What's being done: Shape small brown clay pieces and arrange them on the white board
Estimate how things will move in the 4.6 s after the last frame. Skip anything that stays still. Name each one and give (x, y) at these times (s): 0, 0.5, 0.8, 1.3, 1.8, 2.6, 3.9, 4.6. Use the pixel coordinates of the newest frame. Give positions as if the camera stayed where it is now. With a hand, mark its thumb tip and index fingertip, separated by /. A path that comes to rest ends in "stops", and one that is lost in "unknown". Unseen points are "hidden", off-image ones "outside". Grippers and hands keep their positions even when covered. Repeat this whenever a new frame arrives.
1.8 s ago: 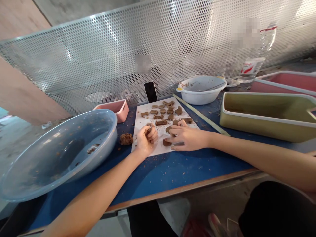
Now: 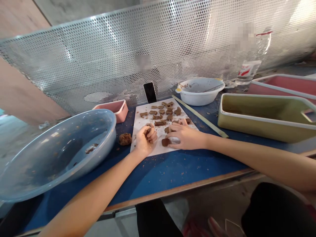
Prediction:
right hand: (167, 145)/(167, 141) (167, 145)/(168, 140) (166, 145)/(169, 140) (164, 146)/(164, 140) (166, 146)/(166, 140) (167, 146)/(162, 143) (173, 151)/(167, 148) (172, 145)/(164, 142)

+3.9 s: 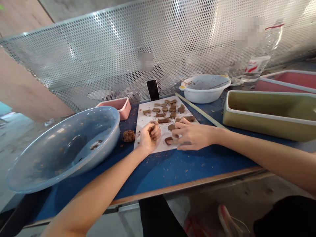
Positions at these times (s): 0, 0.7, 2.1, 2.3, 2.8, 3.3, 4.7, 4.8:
small brown clay wad: (151, 132) (151, 132) (151, 132) (151, 132) (150, 132) (151, 132) (160, 130) hidden
left hand: (156, 125)/(155, 125) (156, 125)/(155, 125) (156, 124)/(156, 125) (156, 125)/(156, 125) (156, 125)/(156, 125) (156, 125)/(156, 125) (167, 129)/(165, 130) (162, 127)/(161, 127)
right hand: (177, 149)/(170, 145) (175, 142)/(167, 140) (173, 144)/(171, 143) (174, 144)/(168, 142) (173, 145)/(167, 142) (172, 144)/(173, 144) (174, 138)/(165, 136) (174, 135)/(166, 134)

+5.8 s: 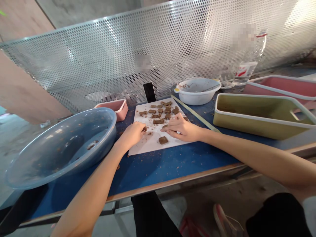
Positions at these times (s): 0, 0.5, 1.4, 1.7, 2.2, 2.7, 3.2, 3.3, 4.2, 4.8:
small brown clay wad: hidden hidden hidden hidden (157, 133) (159, 135) (158, 133) (159, 134) (167, 155) (167, 156)
left hand: (144, 133)/(147, 132) (126, 134)/(128, 133) (147, 128)/(146, 121) (143, 128)/(144, 121) (157, 137)/(158, 136) (164, 144)/(160, 140) (164, 146)/(161, 137) (163, 146)/(161, 137) (166, 151)/(161, 154) (169, 157)/(162, 164)
right hand: (167, 132)/(161, 133) (167, 133)/(159, 129) (165, 138)/(159, 133) (165, 138)/(161, 134) (164, 143)/(164, 139) (166, 141)/(164, 138) (167, 141)/(168, 138) (168, 140)/(170, 138) (167, 166)/(174, 145) (162, 167)/(173, 146)

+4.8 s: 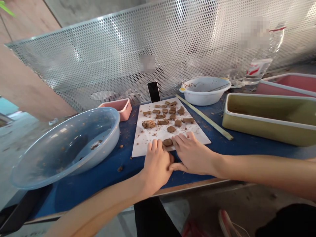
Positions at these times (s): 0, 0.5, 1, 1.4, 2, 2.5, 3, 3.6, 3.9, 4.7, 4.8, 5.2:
small brown clay wad: (171, 159) (167, 154) hidden hidden hidden hidden hidden hidden hidden hidden hidden hidden
left hand: (174, 160)/(167, 167) (168, 153)/(162, 156) (162, 146)/(157, 144) (160, 144)/(155, 143) (158, 140)/(155, 134) (175, 154)/(173, 152) (175, 161)/(172, 154) (173, 160)/(171, 147) (174, 161)/(172, 146) (171, 162)/(168, 151) stops
right hand: (166, 171)/(178, 149) (167, 162)/(173, 142) (167, 155)/(173, 142) (168, 146)/(173, 141) (172, 146)/(172, 142) (174, 144)/(174, 140) (170, 146)/(164, 137) (172, 144)/(168, 131) (175, 146)/(179, 145) (174, 148)/(175, 146) (173, 151)/(170, 145) (174, 153)/(169, 147)

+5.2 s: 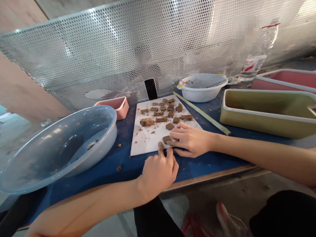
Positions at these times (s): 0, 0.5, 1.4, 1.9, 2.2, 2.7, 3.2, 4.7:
right hand: (173, 150)/(168, 144) (173, 154)/(167, 143) (174, 153)/(167, 141) (173, 148)/(167, 140) (173, 144)/(170, 140) (174, 142)/(169, 140) (174, 140)/(172, 141) (174, 141)/(174, 140)

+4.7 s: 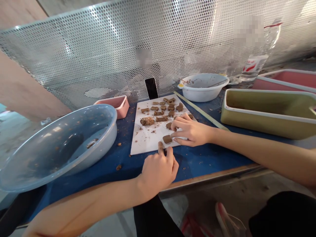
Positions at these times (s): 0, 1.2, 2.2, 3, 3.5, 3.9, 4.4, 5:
right hand: (174, 140)/(175, 139) (172, 137)/(174, 134) (176, 140)/(177, 139) (176, 127)/(173, 131) (173, 133)/(177, 133) (176, 138)/(168, 138) (174, 137)/(178, 137) (176, 144)/(169, 142)

